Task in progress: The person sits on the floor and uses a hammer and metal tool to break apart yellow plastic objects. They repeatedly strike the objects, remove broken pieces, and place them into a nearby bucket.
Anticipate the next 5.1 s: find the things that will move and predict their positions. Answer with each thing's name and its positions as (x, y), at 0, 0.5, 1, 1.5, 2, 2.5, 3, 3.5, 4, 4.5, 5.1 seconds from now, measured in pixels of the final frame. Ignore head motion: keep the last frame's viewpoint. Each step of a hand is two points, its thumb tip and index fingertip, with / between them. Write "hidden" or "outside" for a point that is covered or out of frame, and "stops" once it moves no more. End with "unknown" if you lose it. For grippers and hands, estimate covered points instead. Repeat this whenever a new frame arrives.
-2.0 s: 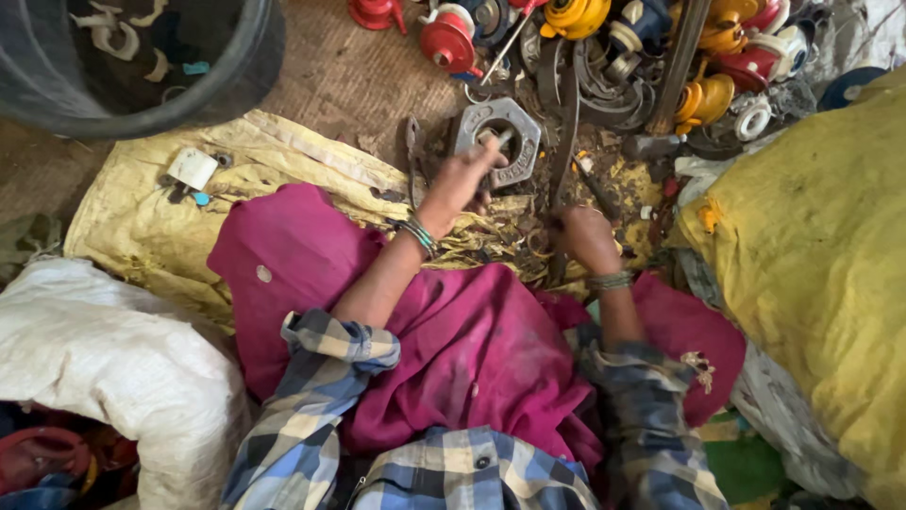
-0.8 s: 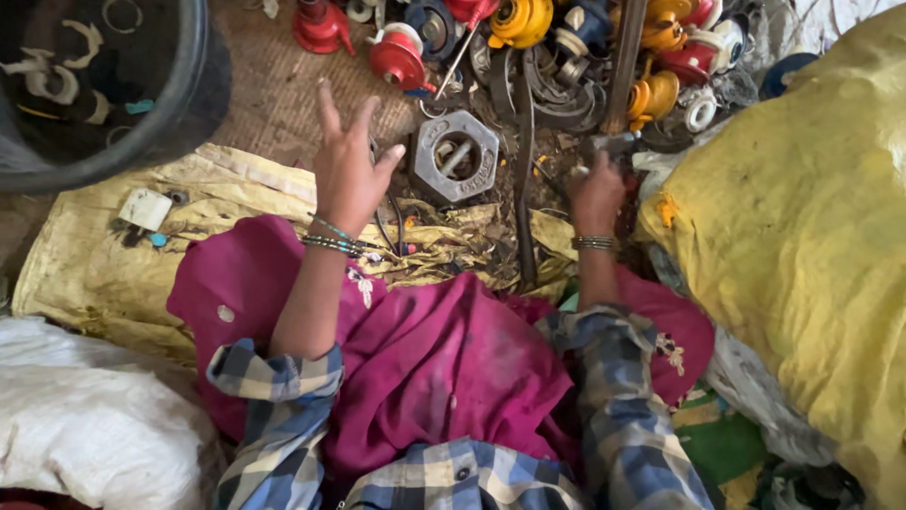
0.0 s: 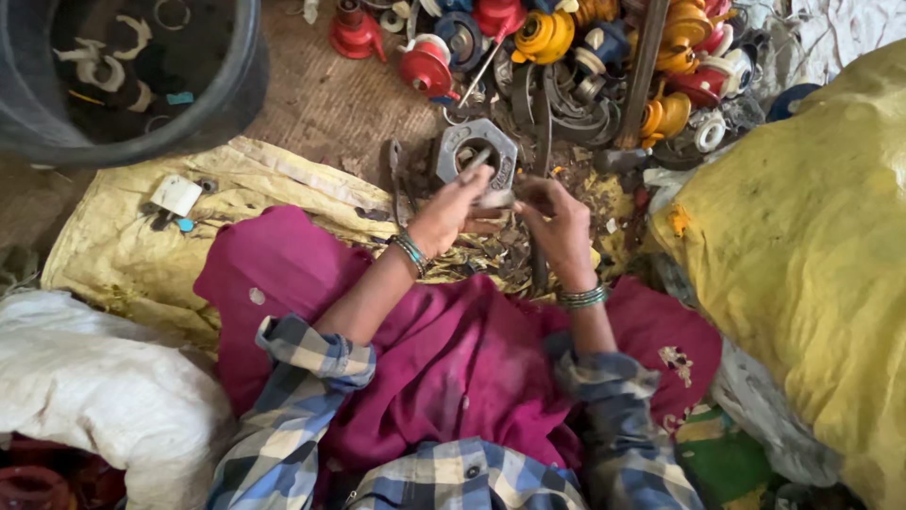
small white plastic fragment: (494, 200) (99, 102) (131, 97) stops
left hand: (483, 170)/(496, 177) (269, 65)/(189, 41) (403, 106)/(376, 80) (387, 82)/(355, 60) (339, 75)/(338, 77) (346, 79)/(341, 76) (349, 83)/(346, 80) (367, 83)/(363, 81) (391, 92)/(378, 85) (399, 102)/(385, 92) (444, 134)/(436, 125)
right hand: (528, 193)/(537, 178) (627, 188)/(628, 200) (533, 188)/(528, 174) (523, 195)/(514, 180) (520, 189)/(514, 181) (521, 193)/(514, 184) (518, 182)/(525, 149) (525, 172)/(514, 153) (520, 157)/(518, 147) (521, 165)/(518, 155) (525, 179)/(534, 168)

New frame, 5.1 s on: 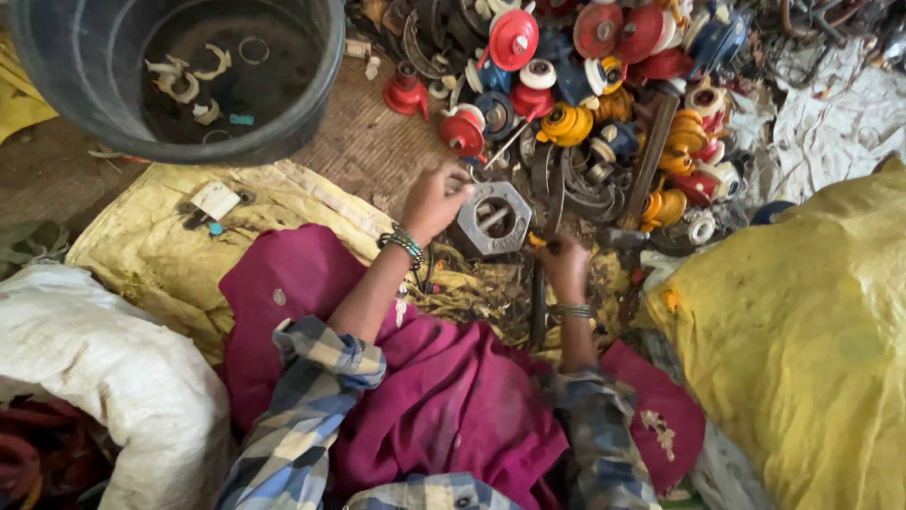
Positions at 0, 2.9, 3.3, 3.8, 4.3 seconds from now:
yellow gas regulator: (662, 208) (662, 208) (662, 208) (663, 204) (684, 199)
small orange plastic fragment: (537, 241) (207, 35) stops
left hand: (472, 188)/(466, 180) (460, 165)/(450, 152) (476, 176)/(464, 158) (492, 180)/(479, 161) (496, 190)/(485, 177)
right hand: (535, 241)/(544, 232) (631, 456)/(673, 469) (640, 186)/(698, 177) (685, 188)/(698, 193) (718, 199)/(722, 192)

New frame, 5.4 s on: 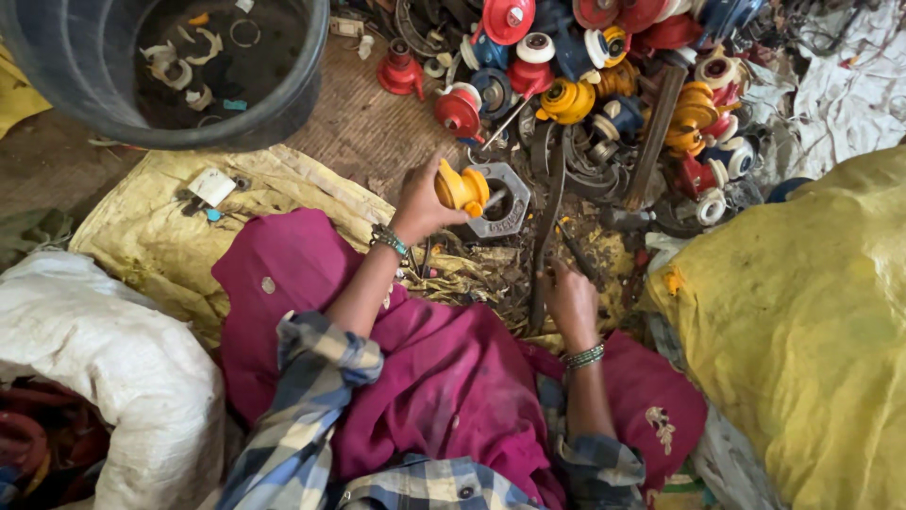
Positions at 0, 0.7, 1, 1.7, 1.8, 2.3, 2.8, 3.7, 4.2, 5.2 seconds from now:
hammer with wooden handle: (650, 147) (650, 147) (650, 147) (650, 147) (656, 136) (691, 187) (601, 209) (552, 233) (762, 275) (539, 249)
left hand: (467, 218)/(439, 147) (459, 228)/(437, 147) (456, 230)/(435, 163) (455, 236)/(435, 175) (455, 235)/(436, 175) (458, 233)/(440, 172) (455, 230)/(439, 177) (460, 230)/(439, 178) (459, 229)/(438, 174) (464, 226)/(433, 172)
right hand: (541, 274)/(550, 260) (524, 280)/(551, 272) (530, 277)/(552, 273) (620, 146)/(626, 126) (620, 151)/(628, 129) (659, 196)/(667, 198) (586, 251)/(594, 271) (512, 268)/(521, 249) (668, 285)/(657, 251) (516, 277)/(534, 269)

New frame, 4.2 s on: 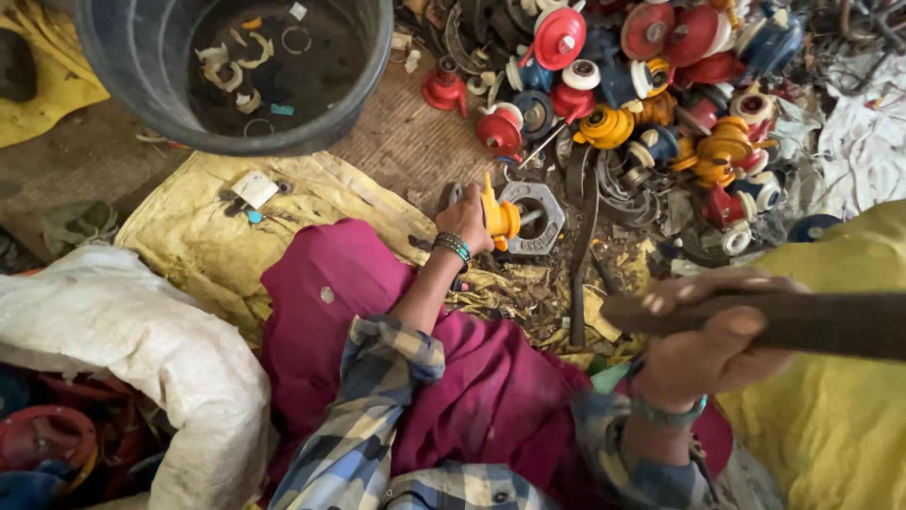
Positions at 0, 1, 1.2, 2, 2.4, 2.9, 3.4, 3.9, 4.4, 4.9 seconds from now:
hammer with wooden handle: (821, 323) (575, 271) (727, 289) (734, 271) (749, 254) (599, 234) (534, 251) (802, 304) (748, 257) (594, 243)
left hand: (493, 245)/(477, 190) (498, 243)/(472, 188) (498, 242)/(476, 188) (495, 244)/(476, 188) (495, 244)/(475, 191) (498, 243)/(480, 183) (503, 233)/(480, 171) (495, 246)/(475, 188) (495, 244)/(473, 187) (491, 236)/(466, 174)
right hand: (733, 328)/(721, 294) (556, 299)/(572, 292) (654, 320)/(662, 285) (631, 264)/(621, 251) (686, 284)/(667, 271) (590, 265)/(583, 266) (533, 274)/(541, 264) (703, 280)/(682, 261) (688, 297)/(700, 270) (585, 269)/(584, 273)

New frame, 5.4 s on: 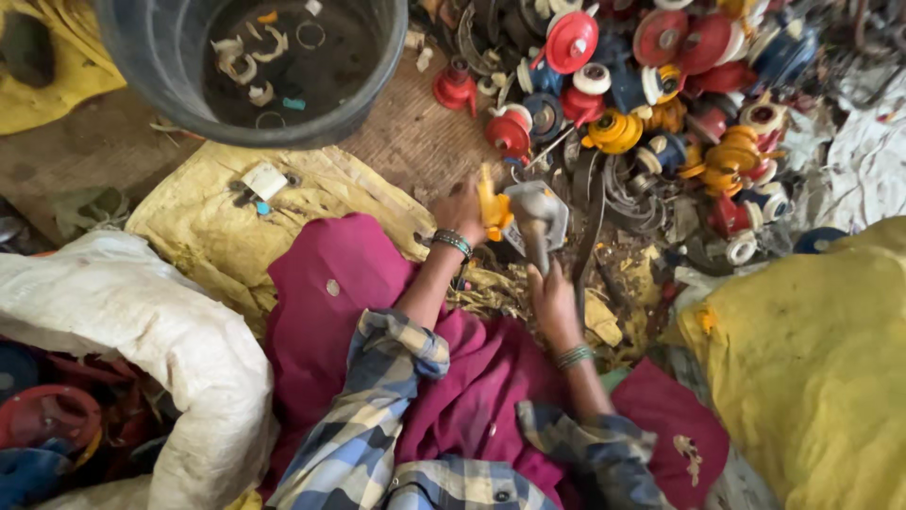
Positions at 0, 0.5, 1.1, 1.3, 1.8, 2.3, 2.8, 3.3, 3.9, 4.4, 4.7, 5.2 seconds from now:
hammer with wooden handle: (538, 248) (604, 266) (547, 246) (597, 250) (543, 248) (817, 297) (584, 243) (677, 255) (773, 281) (716, 244) (653, 242) (776, 280)
right hand: (545, 265)/(547, 268) (591, 292)/(592, 290) (559, 269)/(561, 274) (588, 277)/(579, 283) (557, 260)/(560, 259) (806, 316)/(759, 275) (577, 269)/(569, 277) (624, 264)/(608, 264) (728, 284)/(721, 266) (682, 288)/(675, 279) (599, 259)/(596, 256) (762, 306)/(741, 258)

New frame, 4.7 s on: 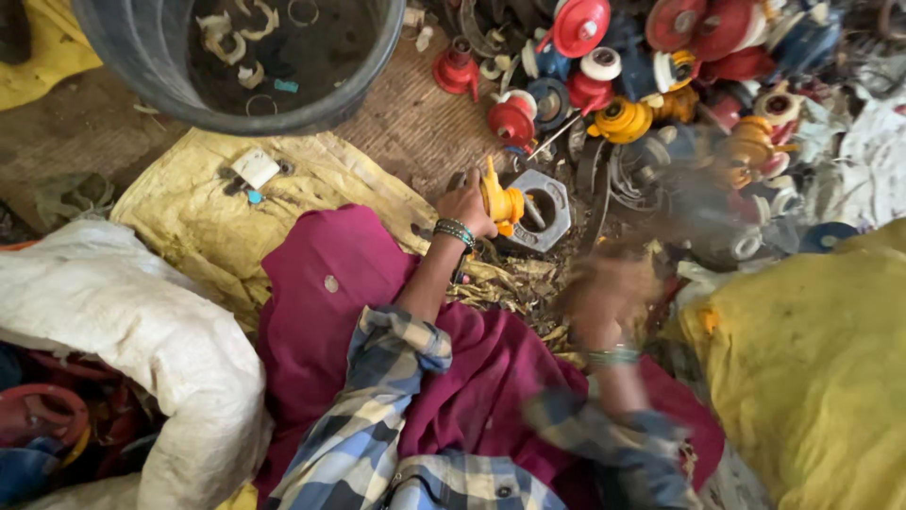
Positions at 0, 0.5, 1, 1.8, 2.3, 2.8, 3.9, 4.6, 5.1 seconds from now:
hammer with wooden handle: (658, 241) (789, 292) (615, 235) (713, 243) (561, 243) (577, 272) (577, 273) (575, 265) (541, 243)
left hand: (496, 232)/(477, 172) (497, 237)/(478, 178) (497, 235)/(476, 165) (497, 234)/(469, 165) (498, 239)/(471, 167) (501, 229)/(490, 156) (491, 204)/(512, 151) (482, 221)/(494, 156) (486, 220)/(489, 162)
right hand: (602, 257)/(599, 253) (772, 318)/(753, 266) (601, 277)/(600, 269) (664, 282)/(665, 267) (553, 269)/(548, 277) (585, 281)/(555, 293) (584, 281)/(556, 296) (554, 292)/(560, 286) (541, 271)/(560, 264)

